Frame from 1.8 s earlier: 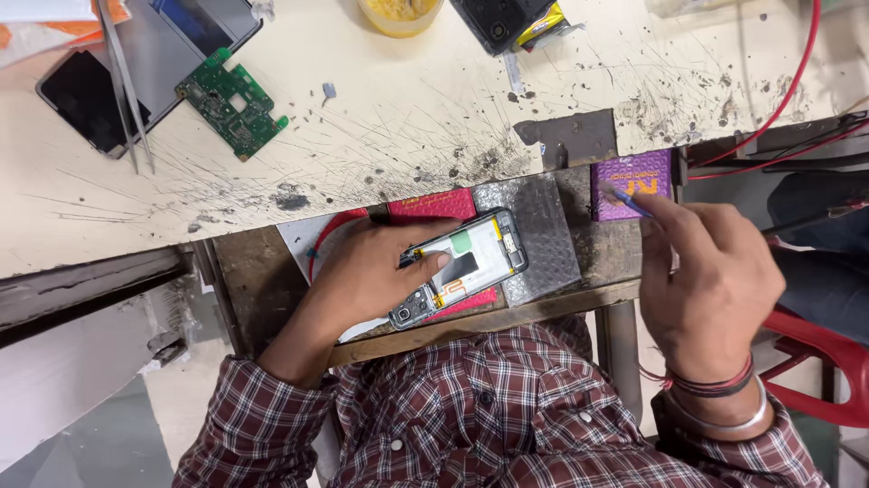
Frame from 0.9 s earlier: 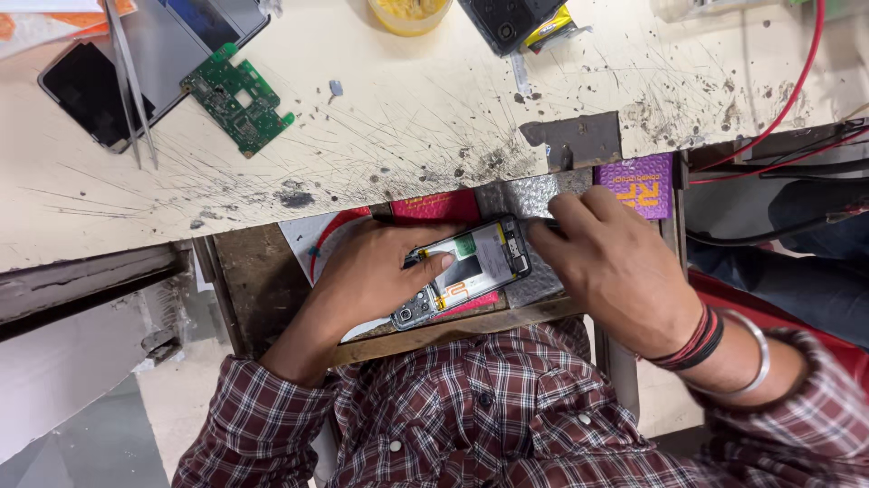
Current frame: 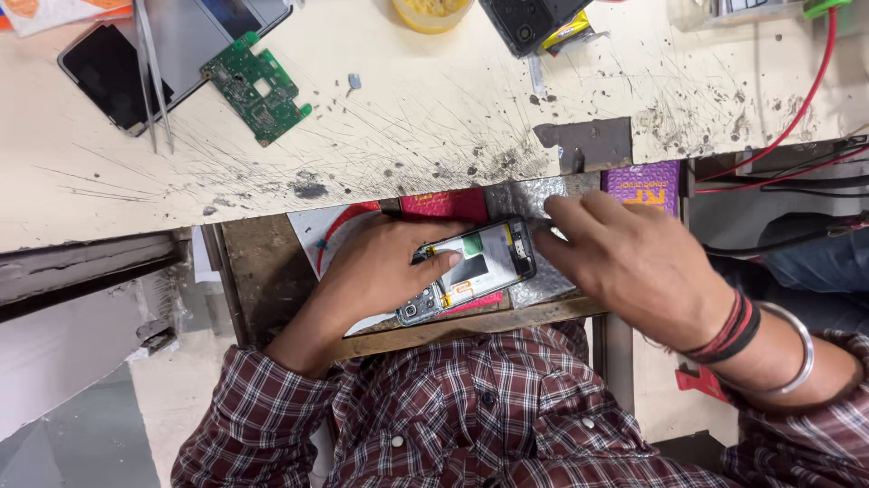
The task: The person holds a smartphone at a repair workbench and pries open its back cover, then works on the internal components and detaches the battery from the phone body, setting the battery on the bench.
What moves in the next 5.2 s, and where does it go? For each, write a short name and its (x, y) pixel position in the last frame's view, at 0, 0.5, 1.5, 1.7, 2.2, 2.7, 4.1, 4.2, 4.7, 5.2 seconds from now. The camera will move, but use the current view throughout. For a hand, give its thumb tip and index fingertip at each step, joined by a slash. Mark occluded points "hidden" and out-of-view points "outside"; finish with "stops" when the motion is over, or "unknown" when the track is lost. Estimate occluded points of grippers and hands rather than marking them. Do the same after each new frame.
opened smartphone with exposed battery: (467, 270) (464, 280) (409, 297) (425, 293) (434, 277) (425, 272) (382, 275) (379, 277) (401, 256) (395, 253)
blue precision screwdriver: (546, 224) (563, 233) (475, 246) stops
light blue phone back frame: (467, 270) (464, 280) (409, 305) (425, 302) (433, 288) (425, 283) (382, 279) (379, 281) (401, 258) (395, 253)
left hand: (464, 259)/(467, 226) (449, 276)/(460, 242) (411, 348)/(425, 265) (427, 331)/(458, 258) (426, 314)/(452, 243) (421, 309)/(447, 240) (370, 312)/(409, 267) (366, 313)/(408, 268) (390, 294)/(426, 251) (387, 248)/(424, 238)
right hand: (585, 259)/(549, 228) (592, 257)/(568, 235) (492, 298)/(471, 289) (482, 290)/(475, 289) (492, 293)/(472, 280) (489, 278)/(475, 267) (424, 275)/(444, 263) (420, 277)/(442, 265) (435, 260)/(469, 240) (449, 245)/(476, 231)

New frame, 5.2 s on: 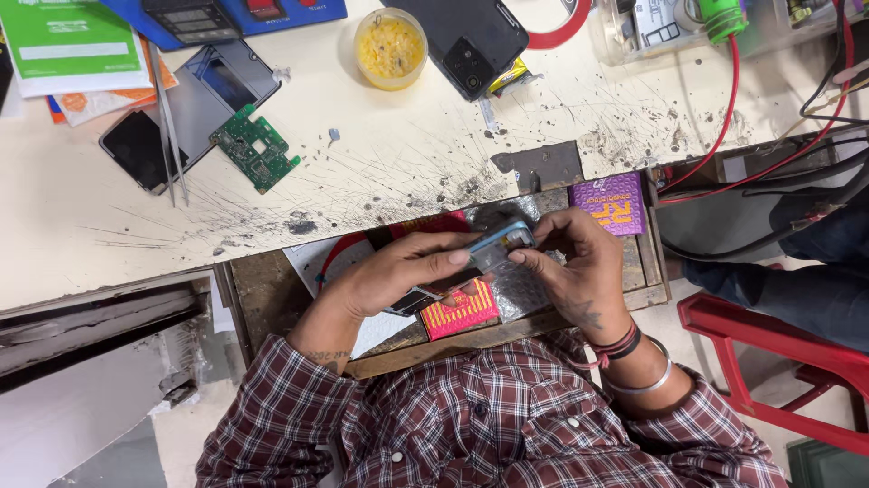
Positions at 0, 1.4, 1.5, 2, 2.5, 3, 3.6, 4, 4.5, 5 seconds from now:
opened smartphone with exposed battery: (464, 266) (476, 295) (478, 300) (484, 293) (488, 291) (484, 285) (497, 261) (504, 247) (515, 232) (519, 173)
light blue phone back frame: (464, 266) (477, 302) (478, 307) (484, 299) (488, 297) (484, 291) (498, 267) (505, 253) (516, 238) (520, 177)
left hand: (463, 257)/(491, 249) (438, 264)/(491, 259) (438, 278)/(480, 265) (439, 253)/(488, 216) (444, 253)/(489, 217) (439, 248)/(481, 210) (448, 231)/(485, 199) (460, 210)/(495, 179) (469, 195)/(509, 180) (481, 138)/(529, 120)
right hand: (514, 253)/(541, 237) (504, 264)/(515, 235) (501, 273)/(515, 243) (514, 287)/(519, 272) (519, 316)/(526, 290) (517, 309)/(525, 289) (534, 210)/(536, 194) (545, 206)/(534, 182) (544, 131)/(555, 118) outside

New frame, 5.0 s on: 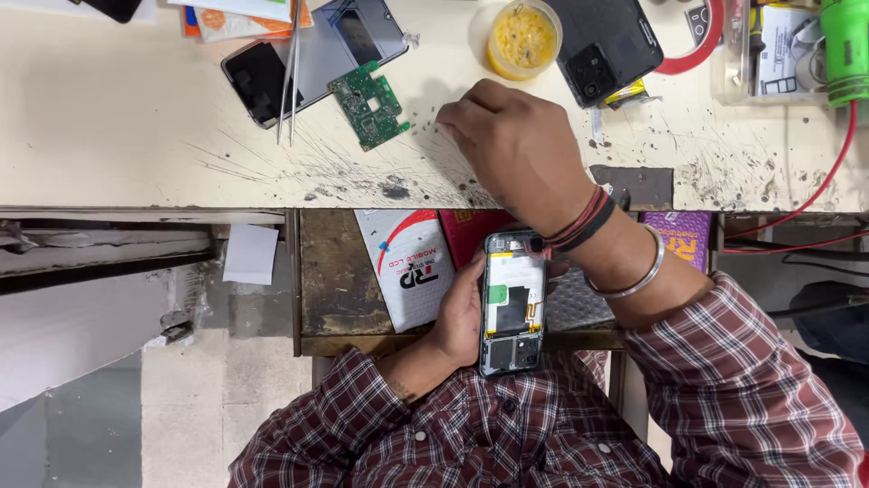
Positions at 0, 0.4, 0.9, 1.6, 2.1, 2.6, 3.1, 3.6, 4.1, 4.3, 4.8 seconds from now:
opened smartphone with exposed battery: (512, 302) (517, 249) (501, 247) (463, 234) (443, 255) (438, 279) (435, 303) (441, 305) (435, 299) (432, 298) (426, 306)
light blue phone back frame: (512, 308) (517, 254) (501, 252) (463, 239) (445, 261) (439, 283) (436, 308) (443, 310) (437, 304) (434, 303) (427, 311)
left hand: (482, 255)/(537, 248) (484, 207)/(530, 184) (471, 206)/(510, 185) (409, 189)/(459, 173) (381, 221)/(445, 192) (376, 254)/(440, 223) (377, 279)/(439, 252) (386, 279)/(444, 253) (378, 271)/(432, 243) (375, 270)/(431, 244) (365, 274)/(423, 248)
right hand: (448, 127)/(449, 120) (560, 146)/(569, 137) (521, 225)/(543, 181) (511, 263)/(516, 244) (481, 292)/(495, 265) (472, 308)/(486, 279) (469, 344)/(486, 308) (471, 345)/(491, 322) (468, 339)/(492, 320) (466, 337)/(491, 321) (460, 344)/(486, 334)

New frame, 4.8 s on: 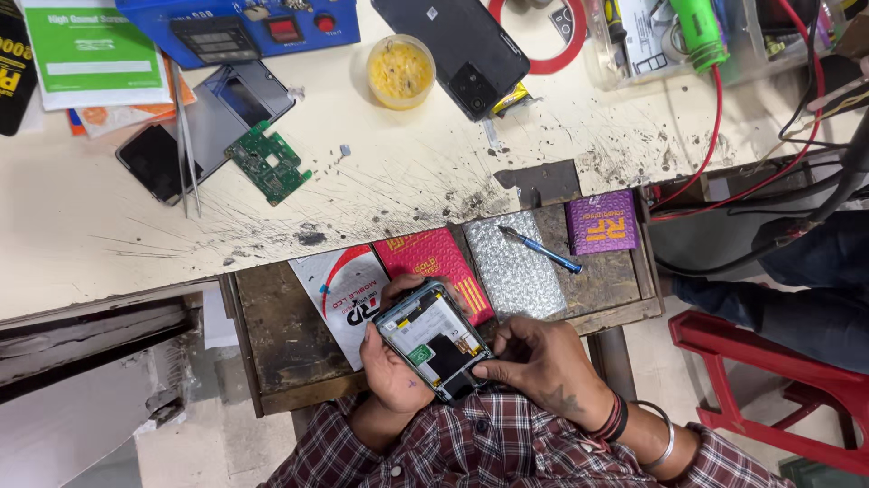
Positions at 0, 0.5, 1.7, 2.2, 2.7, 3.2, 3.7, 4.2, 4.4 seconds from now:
opened smartphone with exposed battery: (434, 340) (412, 337) (394, 315) (387, 300) (441, 291) (485, 312) (478, 298) (463, 298) (463, 299)
light blue phone back frame: (437, 346) (416, 341) (399, 318) (393, 303) (445, 290) (490, 308) (481, 297) (470, 298) (470, 303)
left hand: (364, 324)/(418, 282) (328, 335)/(381, 281) (301, 322)/(350, 257) (282, 322)/(335, 231) (291, 308)/(400, 235) (438, 300)/(508, 294) (434, 297)/(485, 272) (411, 300)/(468, 270) (430, 326)/(463, 270)
right hand: (480, 372)/(503, 355) (478, 361)/(488, 343) (472, 322)/(480, 317) (458, 323)/(461, 311) (517, 281)/(517, 278) (540, 257)/(544, 236) (525, 266)/(541, 234) (525, 277)/(521, 242) (514, 292)/(507, 269)

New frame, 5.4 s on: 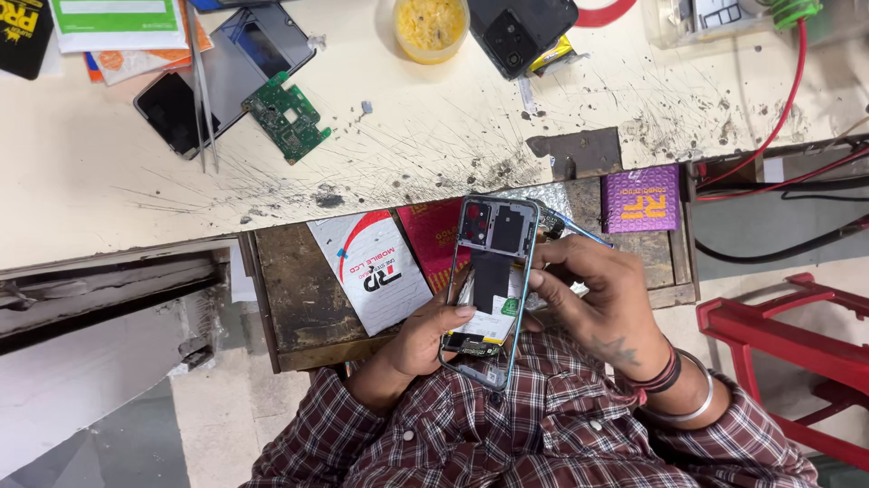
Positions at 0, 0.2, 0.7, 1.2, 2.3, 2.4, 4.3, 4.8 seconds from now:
opened smartphone with exposed battery: (494, 293) (491, 297) (491, 302) (490, 302) (490, 277) (498, 272) (504, 219) (486, 209)
light blue phone back frame: (489, 291) (486, 295) (490, 304) (487, 306) (540, 313) (561, 279) hidden outside
left hand: (468, 308)/(512, 277) (459, 314)/(496, 283) (462, 321)/(488, 280) (471, 321)/(503, 291) (451, 286)/(503, 242) (451, 279)/(510, 238) (466, 212)/(518, 181) (452, 200)/(512, 186)
right hand: (533, 278)/(535, 260) (526, 283)/(523, 261) (522, 284)/(521, 277) (538, 274)/(520, 265) (610, 322)/(599, 311) (634, 290)/(623, 280) unknown

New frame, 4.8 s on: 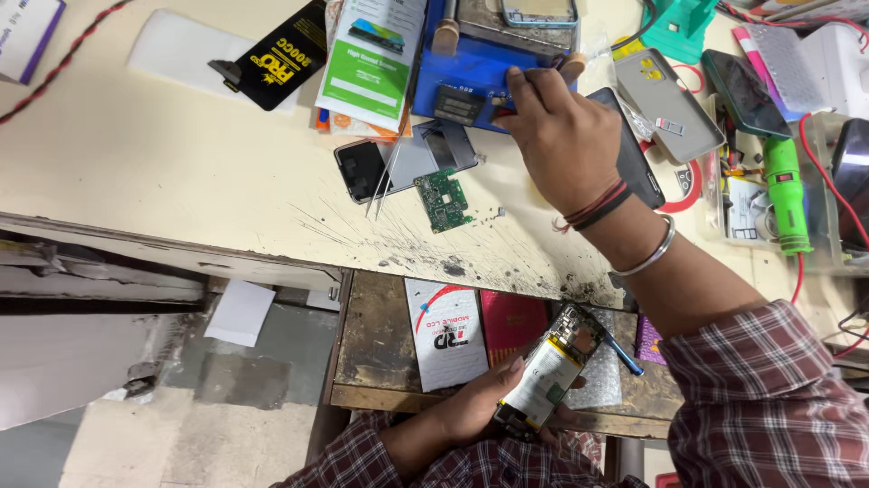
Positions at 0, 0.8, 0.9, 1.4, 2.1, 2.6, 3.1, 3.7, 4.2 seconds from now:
opened smartphone with exposed battery: (549, 373) (531, 350) (534, 353) (529, 356) (520, 353) (519, 367) (527, 386) stops
left hand: (524, 357)/(572, 357) (489, 344)/(544, 331) (494, 347)/(547, 337) (495, 359)/(532, 343) (486, 363)/(511, 328) (486, 372)/(509, 341) (489, 378)/(521, 360) (499, 383)/(535, 366) (493, 380)/(529, 365)
right hand: (499, 120)/(514, 73) (604, 328)/(613, 322) (590, 354)/(598, 344) (569, 352)/(579, 337) (551, 368)/(562, 353) (536, 407)/(539, 388) (549, 440)/(540, 417) (562, 449)/(547, 424) (560, 441)/(565, 427)

